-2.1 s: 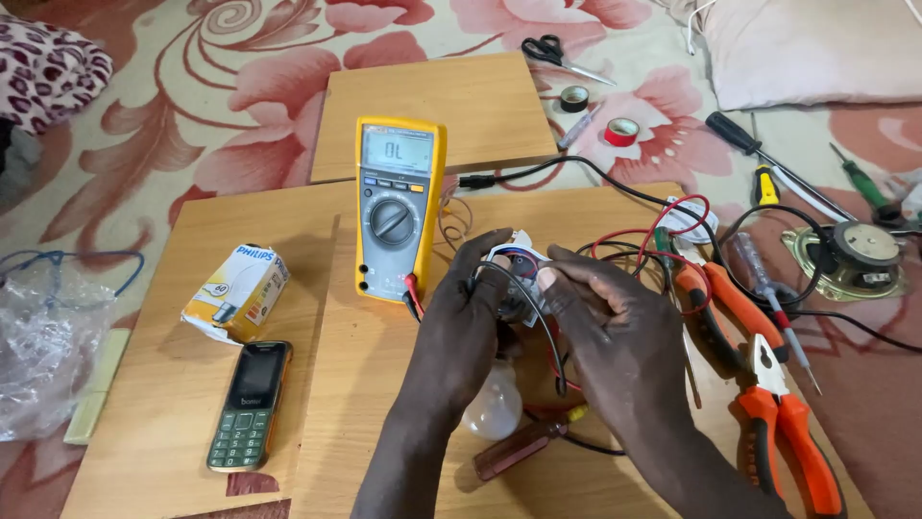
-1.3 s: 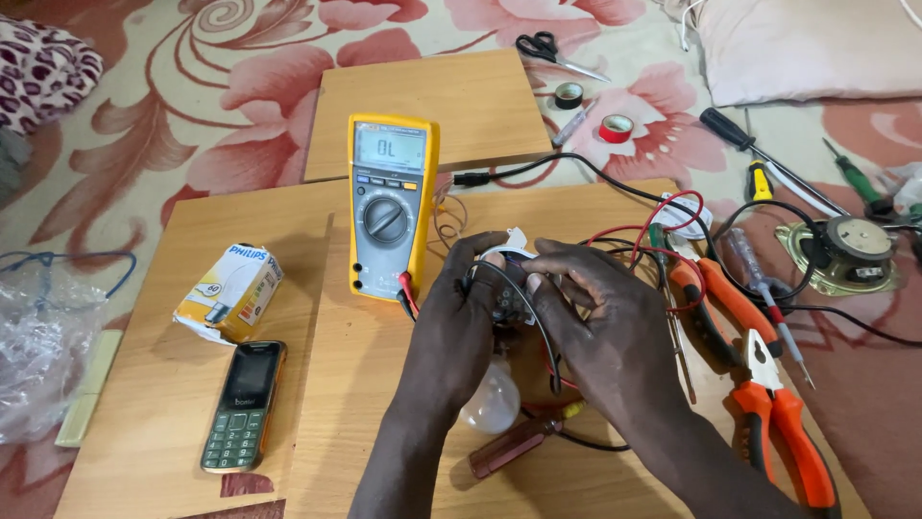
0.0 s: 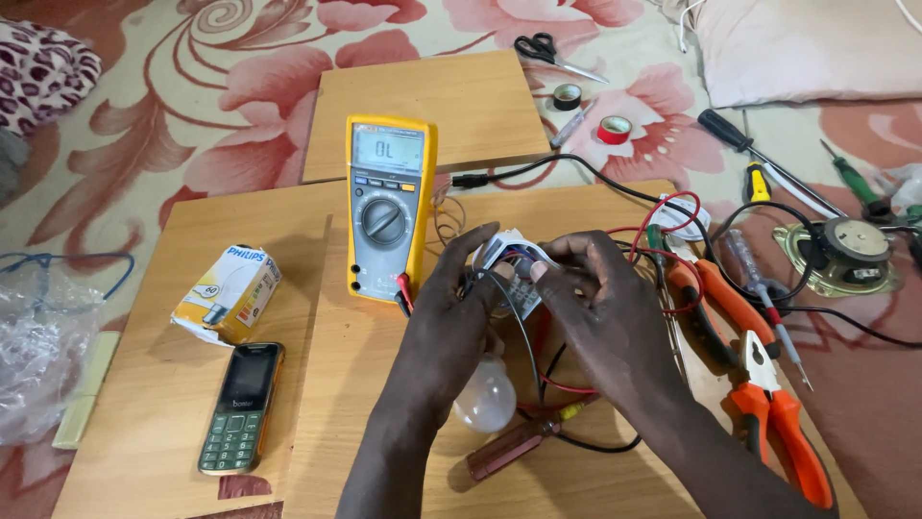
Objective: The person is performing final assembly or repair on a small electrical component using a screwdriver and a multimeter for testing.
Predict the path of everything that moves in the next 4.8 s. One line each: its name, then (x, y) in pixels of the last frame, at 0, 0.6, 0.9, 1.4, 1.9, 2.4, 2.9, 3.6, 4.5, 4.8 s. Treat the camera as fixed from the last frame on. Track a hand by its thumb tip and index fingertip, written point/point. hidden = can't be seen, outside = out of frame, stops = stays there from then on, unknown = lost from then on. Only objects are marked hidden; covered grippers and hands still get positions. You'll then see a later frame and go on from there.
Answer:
black power cable: (530, 350) (531, 352) (530, 352) (541, 353) (549, 355) (534, 355) (531, 356) (529, 353) (521, 350) (521, 350)
right hand: (539, 270)/(546, 259) (530, 276)/(544, 276) (525, 277)/(542, 279) (512, 272)/(546, 277) (543, 283)/(544, 259) (526, 271)/(512, 257) (531, 269)/(515, 238) (534, 269)/(508, 243) (523, 270)/(516, 226) (537, 267)/(516, 229)

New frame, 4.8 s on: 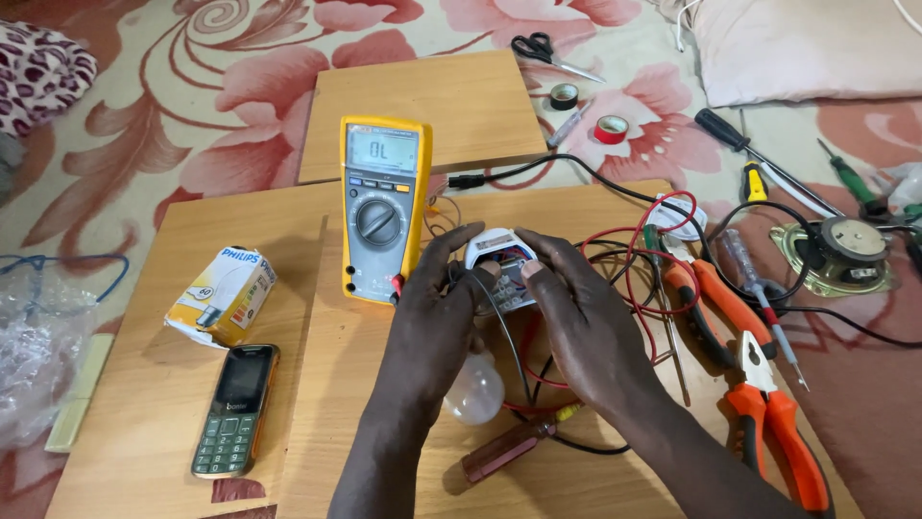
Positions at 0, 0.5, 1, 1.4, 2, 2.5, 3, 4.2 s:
white plastic sensor housing with terminal block: (501, 270) (484, 276) (482, 275) (475, 275) (477, 292) (477, 295) (482, 295) (485, 295)
small white plastic cover plate: hidden hidden (508, 240) (508, 240) (508, 240) (509, 247) (518, 273) (480, 261)
left hand: (485, 272)/(487, 230) (481, 271)/(465, 243) (475, 271)/(483, 230) (483, 260)/(467, 242) (478, 276)/(473, 247) (481, 278)/(477, 251) (487, 279)/(480, 252) (514, 331)/(487, 249)
right hand: (532, 268)/(511, 230) (501, 271)/(493, 236) (502, 276)/(485, 233) (494, 272)/(483, 230) (560, 249)/(554, 228) (516, 291)/(502, 254) (530, 286)/(527, 253) (507, 280)/(501, 256)

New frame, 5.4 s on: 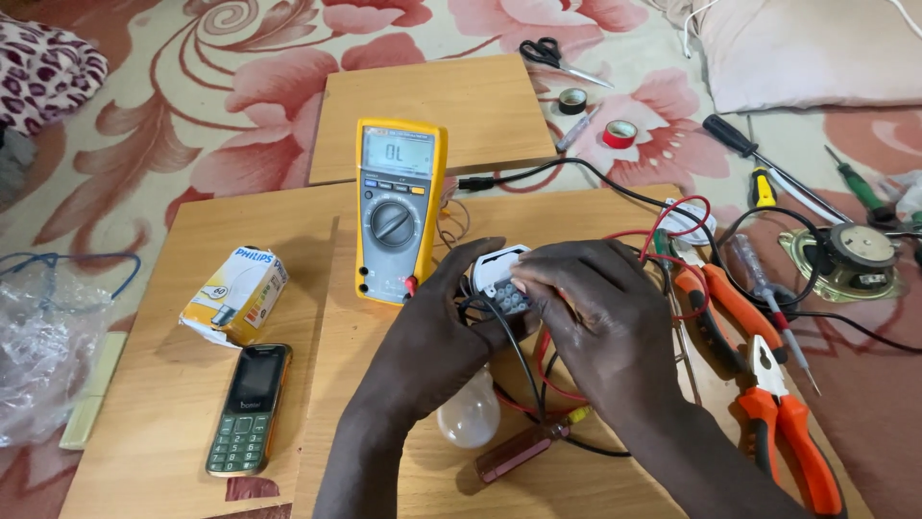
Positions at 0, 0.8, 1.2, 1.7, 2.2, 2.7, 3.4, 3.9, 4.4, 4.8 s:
small white plastic cover plate: (498, 265) (514, 260) (514, 264) (517, 258) stops
left hand: (529, 319)/(515, 256) (497, 282)/(508, 248) (502, 281)/(513, 247) (487, 285)/(512, 251) (493, 282)/(512, 246) (488, 285)/(510, 245) (496, 289)/(512, 239) (479, 295)/(506, 239) (492, 293)/(504, 231) (490, 299)/(501, 226)
right hand: (525, 287)/(519, 267) (533, 278)/(535, 260) (532, 283)/(522, 247) (537, 275)/(538, 262) (543, 285)/(541, 247) (544, 280)/(536, 246) (535, 281)/(540, 243) (531, 283)/(543, 272) (546, 279)/(548, 269) (544, 269)/(543, 240)

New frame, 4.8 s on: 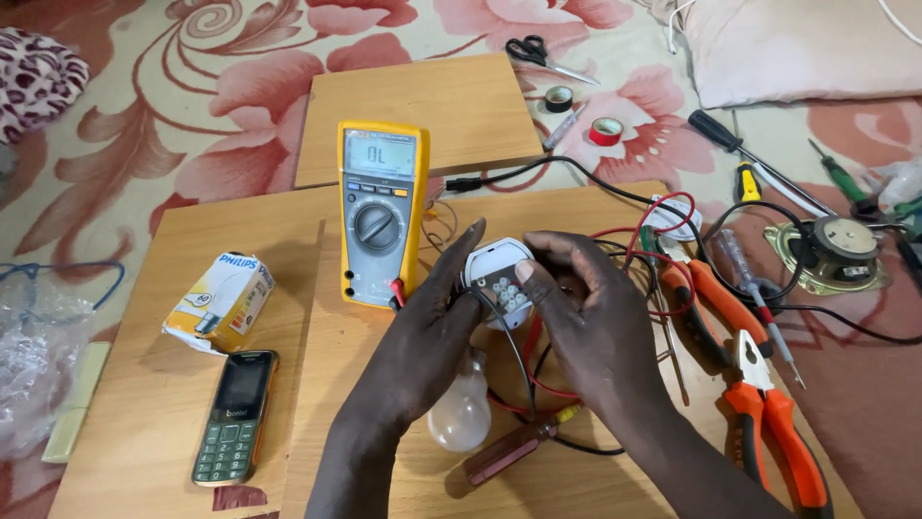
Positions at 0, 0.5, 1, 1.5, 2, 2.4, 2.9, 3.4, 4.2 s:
left hand: (472, 300)/(485, 226) (477, 299)/(474, 221) (481, 276)/(503, 244) (472, 284)/(500, 241) (480, 285)/(503, 240) (483, 279)/(505, 242) (478, 286)/(508, 241) (481, 307)/(503, 236) (464, 309)/(499, 239)
right hand: (527, 269)/(526, 240) (523, 278)/(515, 237) (521, 280)/(510, 238) (524, 282)/(507, 236) (524, 278)/(511, 242) (525, 277)/(509, 241) (522, 269)/(507, 244) (533, 264)/(520, 247) (529, 269)/(521, 240)

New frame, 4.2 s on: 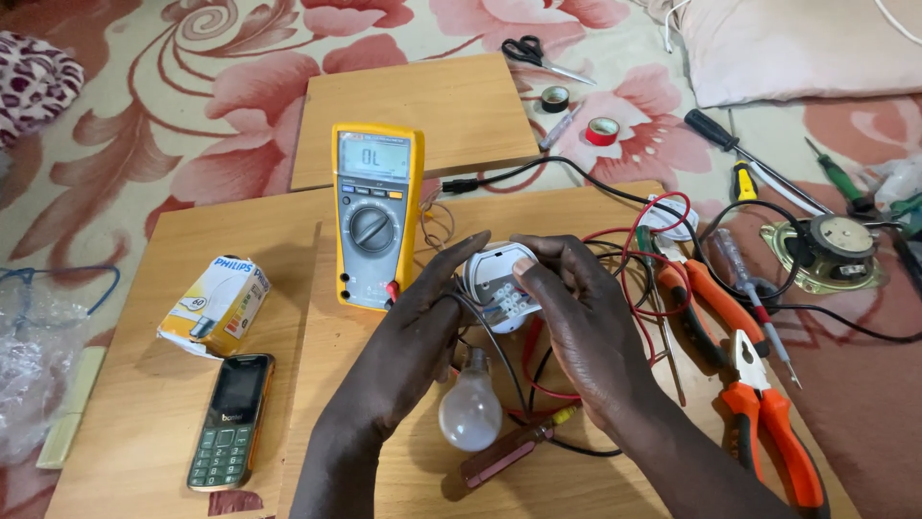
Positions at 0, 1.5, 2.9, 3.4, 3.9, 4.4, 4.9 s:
black power cable: (511, 371) (538, 367) (563, 361) (576, 358) stops
red multimeter test lead: (631, 258) (631, 258) (581, 289) (577, 292) (605, 295) (598, 299) (598, 299)
left hand: (457, 310)/(493, 240) (490, 269)/(497, 253) (499, 271)/(492, 239) (495, 271)/(491, 238) stops
right hand: (522, 270)/(514, 241) (528, 254)/(503, 252) (612, 263)/(597, 253) (604, 269)/(594, 264) (670, 222)/(669, 217) (626, 248)/(638, 260) (579, 413)/(579, 408)

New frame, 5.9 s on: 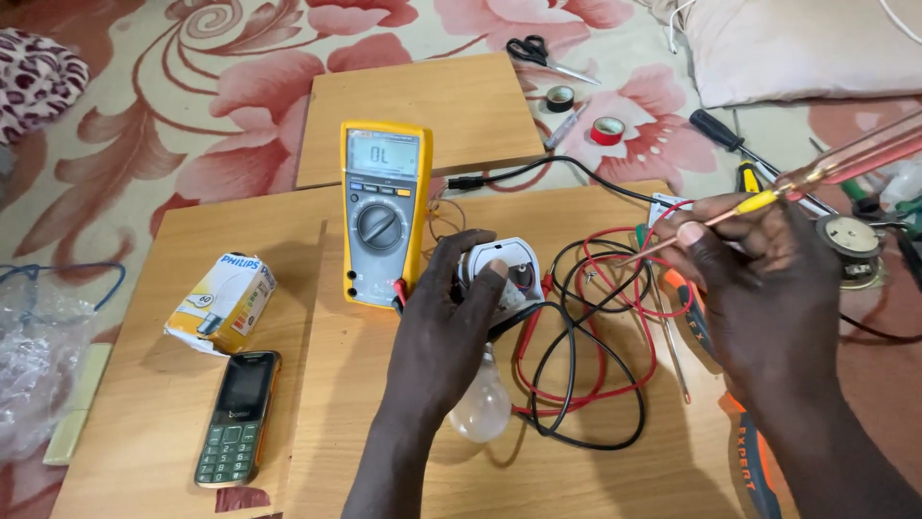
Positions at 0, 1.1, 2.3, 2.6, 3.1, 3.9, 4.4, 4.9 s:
white plastic sensor housing with terminal block: (507, 283) (506, 285) (523, 312) (518, 315) (536, 295) hidden hidden hidden
screwdriver with translucent red handle and yellow collar: (804, 179) (792, 182) (738, 181) (740, 180) (749, 179) (761, 178) stops
black power cable: (572, 360) (577, 362) (587, 369) (580, 371) (595, 375) stops
left hand: (494, 268)/(497, 245) (495, 273)/(497, 251) (504, 264)/(493, 243) (493, 272)/(501, 264) (556, 263)/(549, 242) (563, 277)/(557, 277) (551, 286)/(560, 287) (566, 276)/(575, 274)
right hand: (684, 228)/(699, 215) (682, 220)/(689, 212) (643, 228)/(652, 218) (646, 227)/(654, 215) (646, 222)/(657, 214) (652, 221)/(663, 212) stops

